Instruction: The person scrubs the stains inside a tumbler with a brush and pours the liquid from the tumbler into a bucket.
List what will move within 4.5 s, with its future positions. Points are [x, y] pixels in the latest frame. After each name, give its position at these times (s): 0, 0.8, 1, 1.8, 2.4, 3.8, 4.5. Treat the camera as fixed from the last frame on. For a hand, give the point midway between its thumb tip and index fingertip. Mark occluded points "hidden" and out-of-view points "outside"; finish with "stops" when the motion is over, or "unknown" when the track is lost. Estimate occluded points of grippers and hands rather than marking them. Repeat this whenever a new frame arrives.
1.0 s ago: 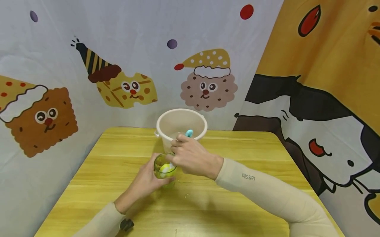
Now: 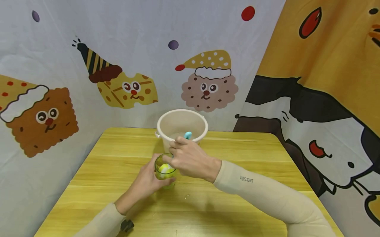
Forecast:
right hand: [175, 157] [170, 156] [169, 155] [167, 155] [169, 153] [172, 158] [174, 152]

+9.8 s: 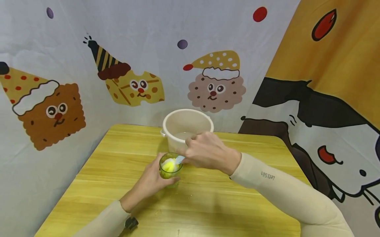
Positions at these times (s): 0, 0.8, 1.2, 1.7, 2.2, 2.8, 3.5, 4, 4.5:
right hand: [182, 158] [182, 150] [180, 151] [183, 150] [184, 155] [183, 160] [179, 156] [181, 151] [185, 150]

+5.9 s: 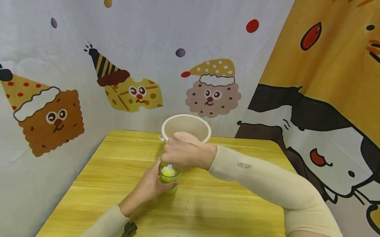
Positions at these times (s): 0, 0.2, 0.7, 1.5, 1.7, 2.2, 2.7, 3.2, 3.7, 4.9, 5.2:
yellow sponge brush with blue and white handle: [172, 159] [169, 158] [171, 152] [180, 152] [182, 151] [181, 153] [175, 156] [174, 151] [178, 151] [172, 154] [173, 152]
right hand: [177, 158] [175, 156] [175, 154] [183, 156] [181, 151] [179, 156] [174, 159] [171, 153] [176, 153] [167, 157] [170, 154]

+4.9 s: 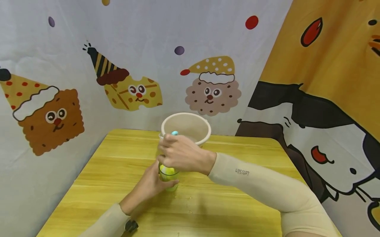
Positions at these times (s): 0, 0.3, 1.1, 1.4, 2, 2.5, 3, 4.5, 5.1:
yellow sponge brush with blue and white handle: [171, 153] [172, 151] [181, 150] [182, 152] [189, 152] [193, 154] [196, 151] [210, 161] [227, 164]
right hand: [166, 155] [169, 152] [183, 152] [185, 155] [191, 151] [198, 153] [205, 149] [219, 165] [238, 167]

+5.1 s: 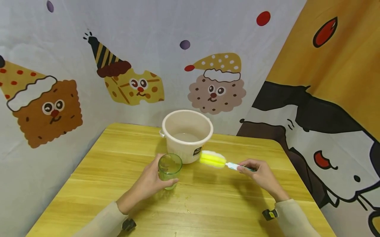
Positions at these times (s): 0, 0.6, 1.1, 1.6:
yellow sponge brush with blue and white handle: [229, 165] [239, 157] [241, 160] [241, 165]
right hand: [239, 169] [249, 167] [249, 171] [248, 175]

